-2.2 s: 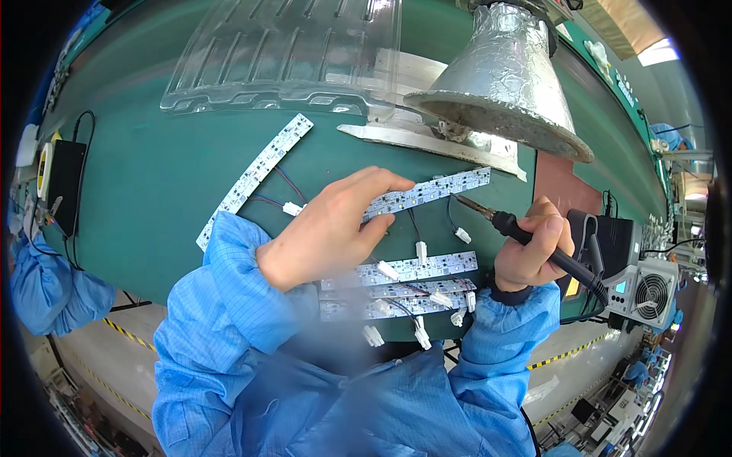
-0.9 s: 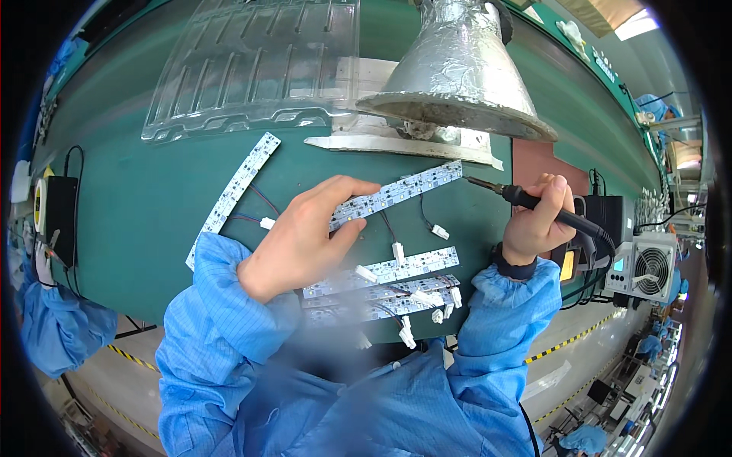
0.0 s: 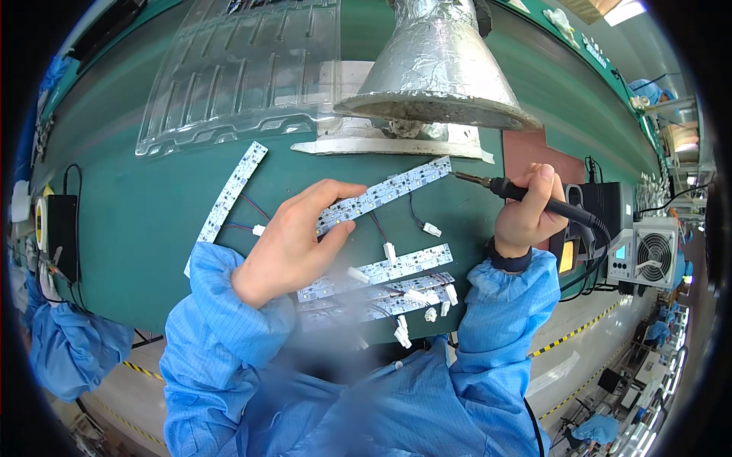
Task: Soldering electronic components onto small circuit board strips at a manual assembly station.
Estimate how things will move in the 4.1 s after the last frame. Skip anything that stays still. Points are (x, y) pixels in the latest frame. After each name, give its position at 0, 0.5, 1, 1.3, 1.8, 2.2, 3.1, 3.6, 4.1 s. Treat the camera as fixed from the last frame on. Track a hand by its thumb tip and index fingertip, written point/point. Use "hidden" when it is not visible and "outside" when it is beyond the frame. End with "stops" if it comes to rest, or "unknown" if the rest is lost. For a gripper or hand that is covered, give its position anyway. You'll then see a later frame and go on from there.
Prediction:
black soldering iron: (524, 195) (524, 196) (525, 196) (533, 194) (548, 182) (545, 175) (543, 159) (544, 159) (552, 176)
white circuit strip with wired connectors: (381, 193) (381, 192) (381, 193) (381, 193) (379, 190) (273, 234) (224, 216) (224, 220) (224, 222)
right hand: (545, 169)/(521, 185) (543, 167)/(519, 185) (545, 168)/(520, 184) (556, 170)/(529, 183) (572, 161)/(544, 171) (567, 159)/(543, 163) (557, 141)/(537, 145) (560, 143)/(537, 149) (539, 153)/(545, 147)

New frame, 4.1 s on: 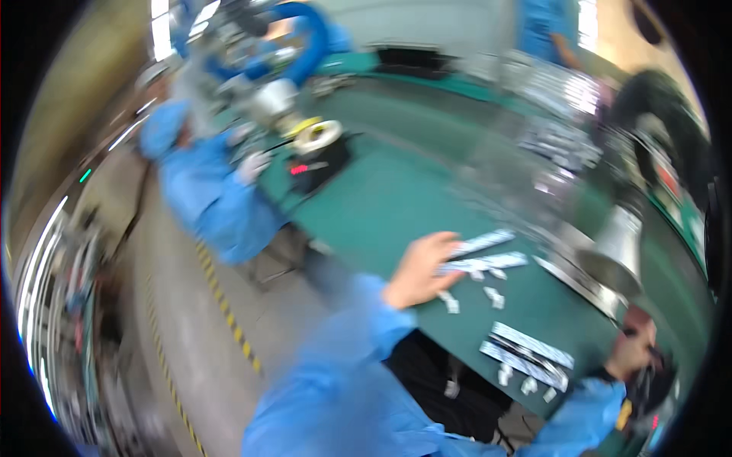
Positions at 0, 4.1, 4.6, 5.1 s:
white circuit strip with wired connectors: (480, 263) (444, 269) stops
left hand: (457, 273)/(459, 246) (470, 356)/(471, 353) (466, 374)/(473, 364) unknown

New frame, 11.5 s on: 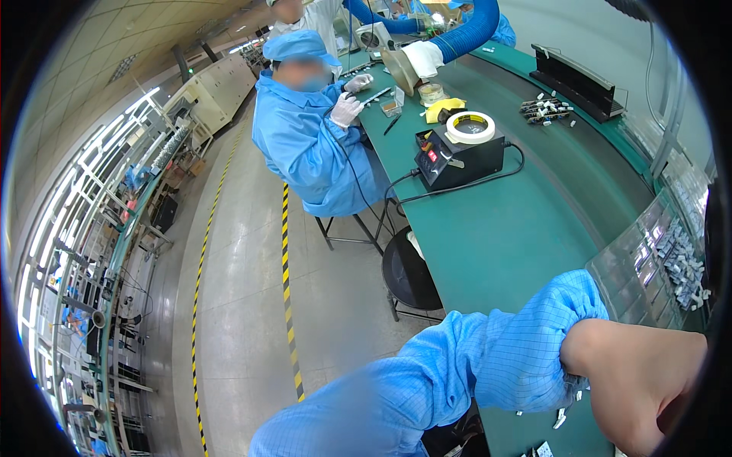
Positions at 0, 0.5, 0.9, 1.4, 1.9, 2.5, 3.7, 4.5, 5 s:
white circuit strip with wired connectors: hidden hidden hidden outside outside outside (585, 449) stops

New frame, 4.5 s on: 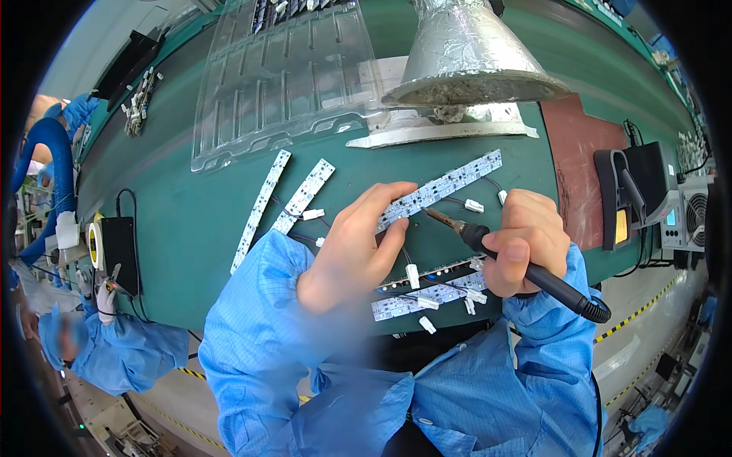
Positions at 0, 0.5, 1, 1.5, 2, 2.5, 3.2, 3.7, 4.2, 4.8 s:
black soldering iron: (506, 252) (523, 247) (539, 241) (550, 213) (545, 211) (543, 209) (576, 174) (574, 171) (575, 171) (595, 159)
left hand: (403, 222)/(411, 188) (401, 221)/(411, 189) (403, 222)/(410, 187) (400, 219)/(407, 184) (398, 220)/(404, 187) (397, 218)/(402, 187) (397, 220)/(397, 189) (393, 221)/(395, 190) (392, 219)/(394, 189) (385, 210)/(399, 199)

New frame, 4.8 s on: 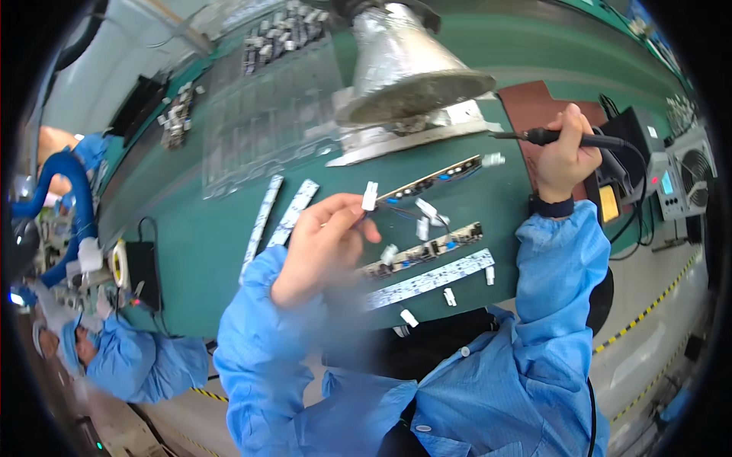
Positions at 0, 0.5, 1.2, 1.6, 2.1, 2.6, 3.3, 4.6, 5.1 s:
white circuit strip with wired connectors: (419, 185) (306, 272) (373, 205) (395, 179) (327, 217) (212, 246) (241, 229) (260, 237) (260, 237)
white circuit strip with wired connectors: (421, 251) (403, 255) (386, 319) (404, 266) (400, 257) stops
white circuit strip with wired connectors: (429, 281) (429, 281) (445, 307) (450, 310) (455, 312) (468, 337) (468, 337) (445, 352) (375, 323)
left hand: (358, 214)/(373, 205) (351, 323)/(343, 306) (360, 252)/(342, 228) (385, 222)/(370, 198) (313, 278)/(301, 252) (216, 294)/(203, 274) (234, 262)/(227, 247) (453, 359)/(459, 352) (394, 310)/(364, 267)

